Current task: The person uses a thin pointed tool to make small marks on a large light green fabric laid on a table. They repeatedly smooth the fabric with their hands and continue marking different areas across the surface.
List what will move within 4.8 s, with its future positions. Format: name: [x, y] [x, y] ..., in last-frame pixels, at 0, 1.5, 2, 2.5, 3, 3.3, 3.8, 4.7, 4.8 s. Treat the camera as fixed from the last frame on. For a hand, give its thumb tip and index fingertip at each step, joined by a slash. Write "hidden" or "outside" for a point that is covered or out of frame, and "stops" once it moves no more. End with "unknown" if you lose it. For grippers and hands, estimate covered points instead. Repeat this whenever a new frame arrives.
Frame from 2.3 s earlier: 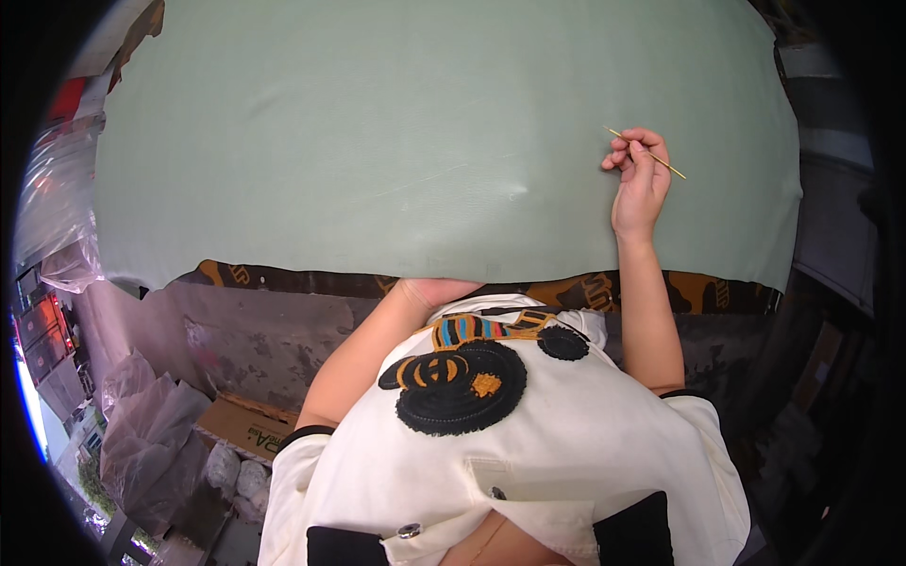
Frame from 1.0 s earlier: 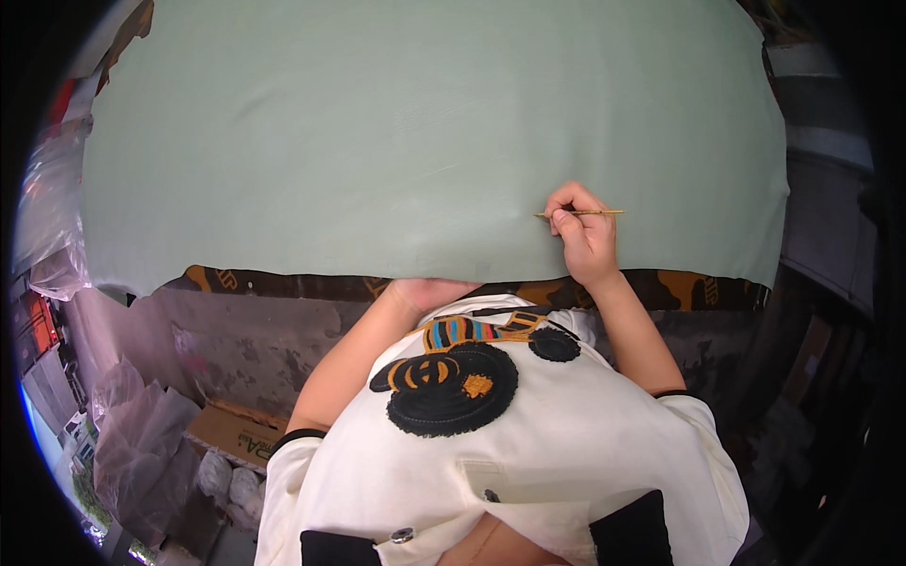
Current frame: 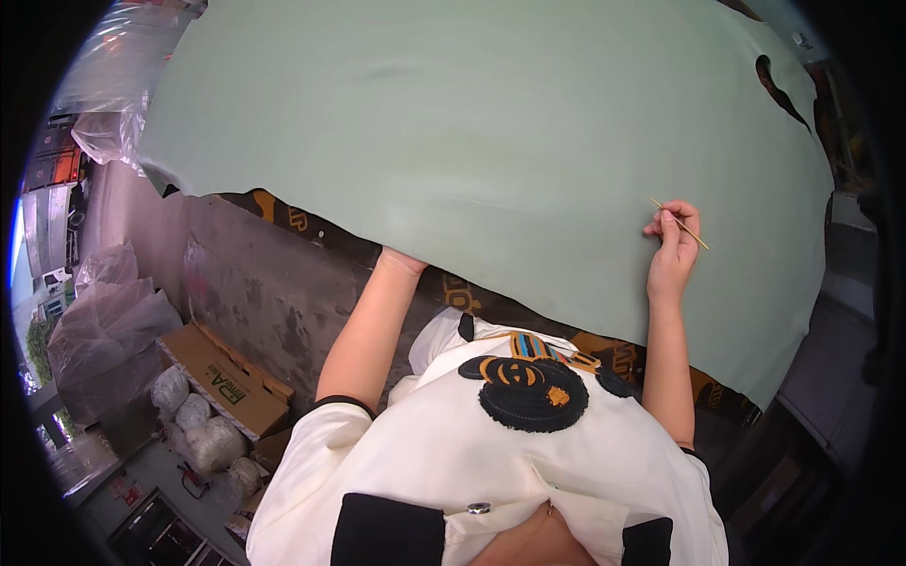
thin gold pointed marking tool: [679, 224] [650, 188] [663, 188] [673, 197] [674, 200] [674, 206] [680, 219] stops
large light green fabric sheet: [503, 99] [469, 57] stops
left hand: [392, 187]/[434, 173] [238, 168]/[217, 191] [666, 85]/[669, 50] [273, 58]/[247, 58] [438, 57]/[440, 22] [670, 77]/[679, 47] outside [538, 45]/[549, 10] [537, 2]/outside
right hand: [669, 208]/[660, 200] [647, 179]/[634, 164] [648, 189]/[656, 173] [663, 197]/[668, 181] [662, 197]/[669, 184] [658, 207]/[664, 192] [665, 220]/[671, 205] stops

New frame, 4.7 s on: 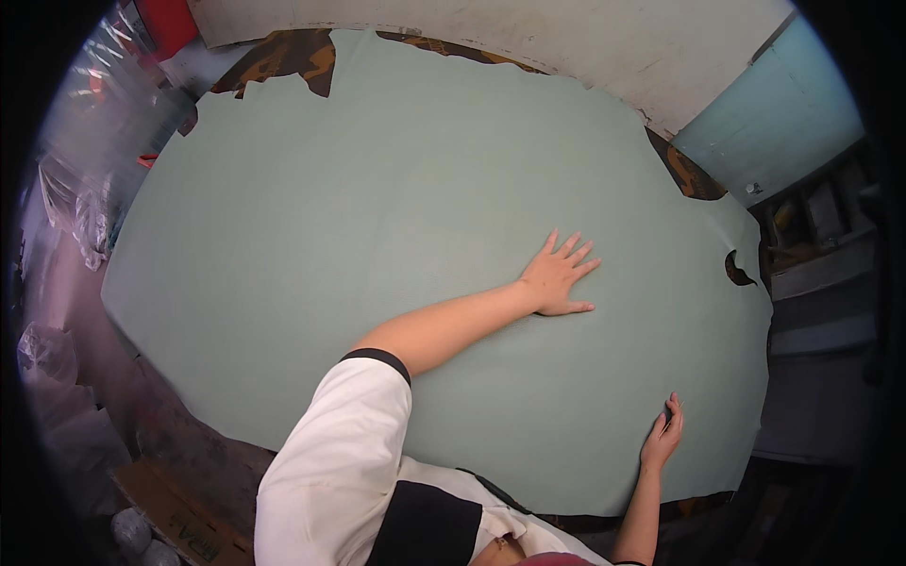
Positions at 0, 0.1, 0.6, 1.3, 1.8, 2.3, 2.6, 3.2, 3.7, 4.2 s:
left hand: [589, 309]/[595, 263] [586, 253]/[582, 208] [141, 372]/[128, 392] [592, 178]/[585, 145] [199, 203]/[171, 205] [195, 265]/[178, 252] [625, 328]/[644, 292] [496, 183]/[468, 147] [144, 348]/[121, 357] [617, 236]/[605, 191]

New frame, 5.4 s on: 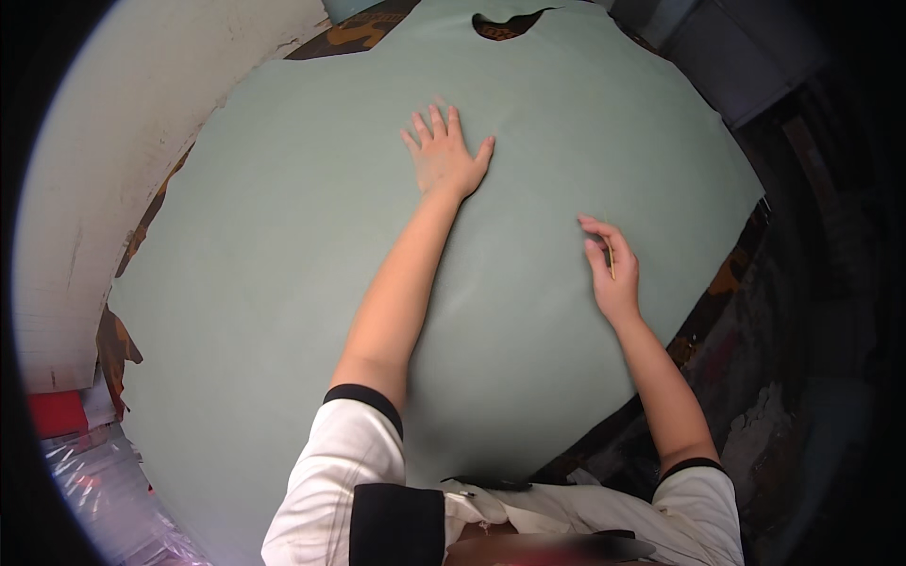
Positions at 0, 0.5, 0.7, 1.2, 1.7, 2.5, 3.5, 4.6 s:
thin gold pointed marking tool: [609, 255] [667, 285] [711, 269] [714, 250] [704, 405] [675, 475] [338, 531] [307, 374]
large light green fabric sheet: [396, 226] [396, 226] [396, 226] [396, 226] [396, 226] [396, 226] [283, 337] [265, 377]
left hand: [487, 141]/[450, 107] [639, 403]/[654, 359] [634, 279]/[620, 237] [704, 312]/[712, 268] [712, 343]/[726, 312] [576, 463]/[574, 454] [308, 555]/[305, 552] [358, 475]/[322, 449]
right hand: [590, 244]/[588, 231] [657, 277]/[658, 263] [700, 265]/[704, 253] [700, 260]/[712, 240] [721, 396]/[729, 355] [700, 457]/[669, 477] [321, 537]/[313, 527] [299, 376]/[287, 350]

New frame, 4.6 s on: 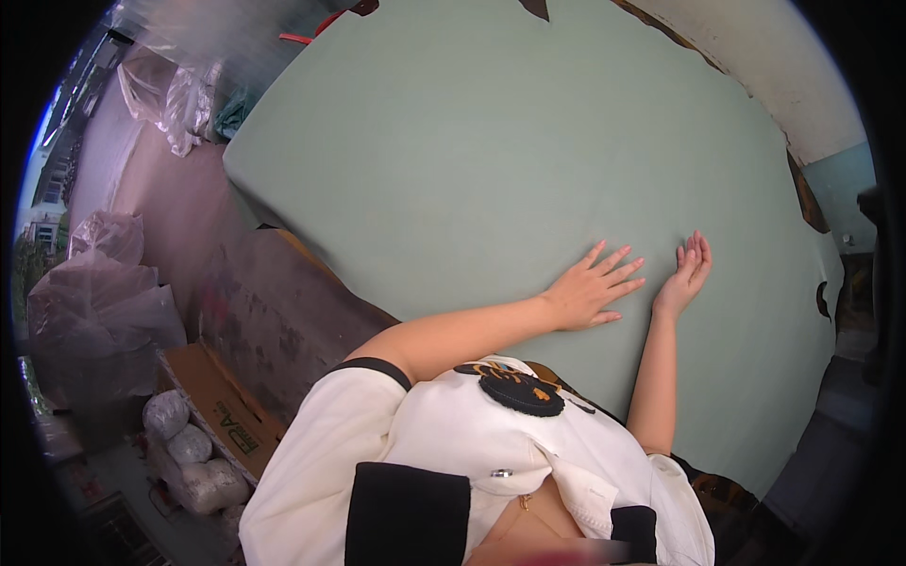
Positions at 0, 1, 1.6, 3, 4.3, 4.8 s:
thin gold pointed marking tool: [691, 250] [684, 248] [687, 257] [714, 202] [714, 201] [671, 145]
left hand: [622, 317]/[644, 278] [568, 169]/[554, 127] [315, 165]/[296, 151] [339, 139]/[311, 129] unknown
right hand: [694, 247]/[703, 231] [678, 246]/[686, 229] [690, 241]/[678, 229] [711, 190]/[699, 199] [709, 187]/[698, 194] [676, 140]/[658, 140]

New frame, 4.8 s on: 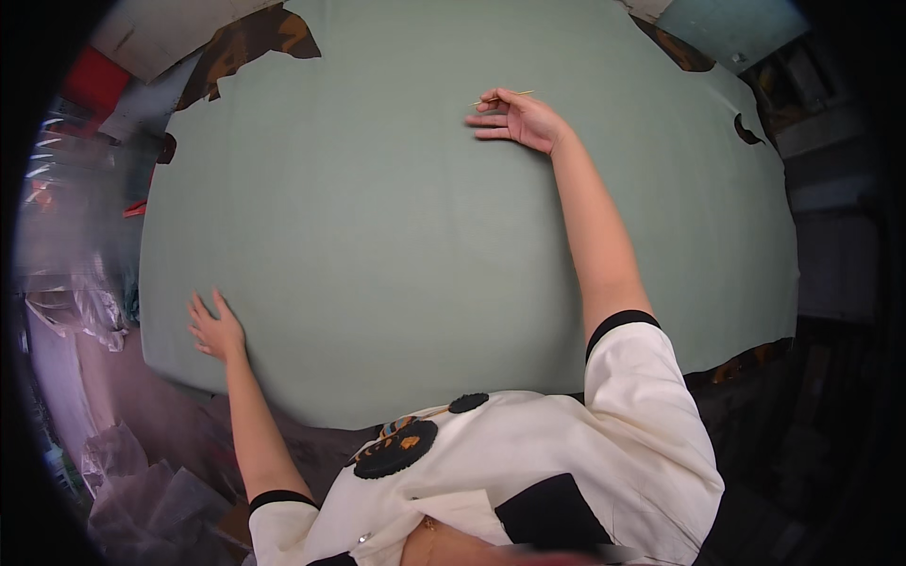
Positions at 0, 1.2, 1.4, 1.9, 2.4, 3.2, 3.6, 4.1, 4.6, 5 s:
thin gold pointed marking tool: [503, 98] [485, 211] [487, 210] [488, 207] [587, 186] [453, 360] [601, 302] [588, 303] stops
right hand: [504, 89]/[486, 101] [463, 200]/[469, 220] [466, 201]/[474, 221] [467, 199]/[476, 219] [592, 175]/[567, 171] [442, 365]/[429, 362] [587, 300]/[576, 307] [578, 303]/[571, 312] [583, 298]/[576, 303] [576, 307]/[570, 313]

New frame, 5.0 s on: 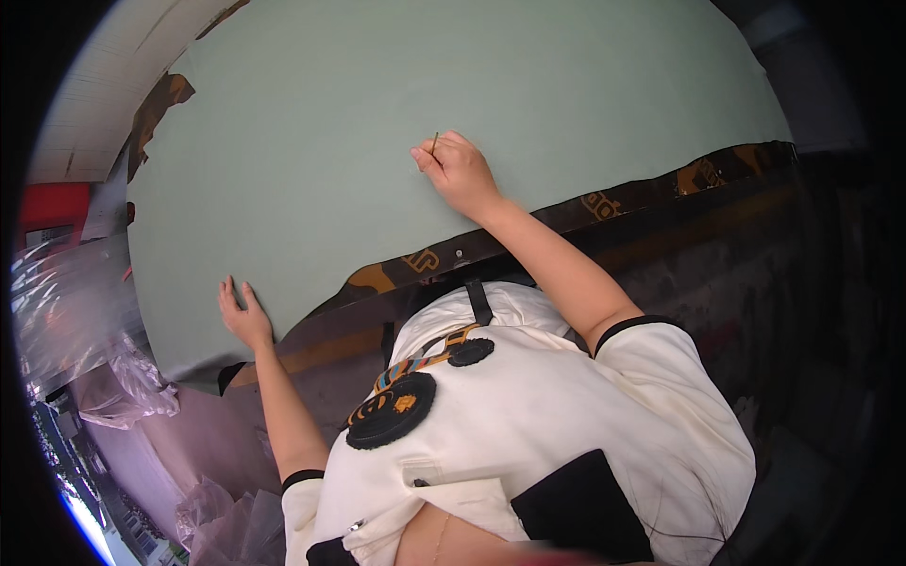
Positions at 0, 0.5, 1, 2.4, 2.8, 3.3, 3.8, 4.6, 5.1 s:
thin gold pointed marking tool: [433, 147] [494, 148] [541, 172] [323, 202] [219, 362] [184, 245] [199, 247] [185, 187] hidden
large light green fabric sheet: [389, 78] [389, 78] [389, 78] [389, 78] [191, 224] [194, 237] [192, 234] [186, 227] [186, 227]
left hand: [245, 284]/[228, 276] [243, 283]/[227, 275] [244, 285]/[227, 277] [266, 368]/[264, 362] [249, 352]/[236, 352] [243, 351]/[234, 347] [249, 351]/[243, 348] [260, 426]/[263, 422] [144, 314]/[137, 299]
right hand: [415, 158]/[426, 170] [478, 150]/[479, 170] [527, 162]/[520, 178] [310, 194]/[310, 207] [215, 370]/[220, 375] [175, 248]/[187, 255] [190, 253]/[201, 254] [176, 194]/[181, 177] [210, 415]/[204, 418]

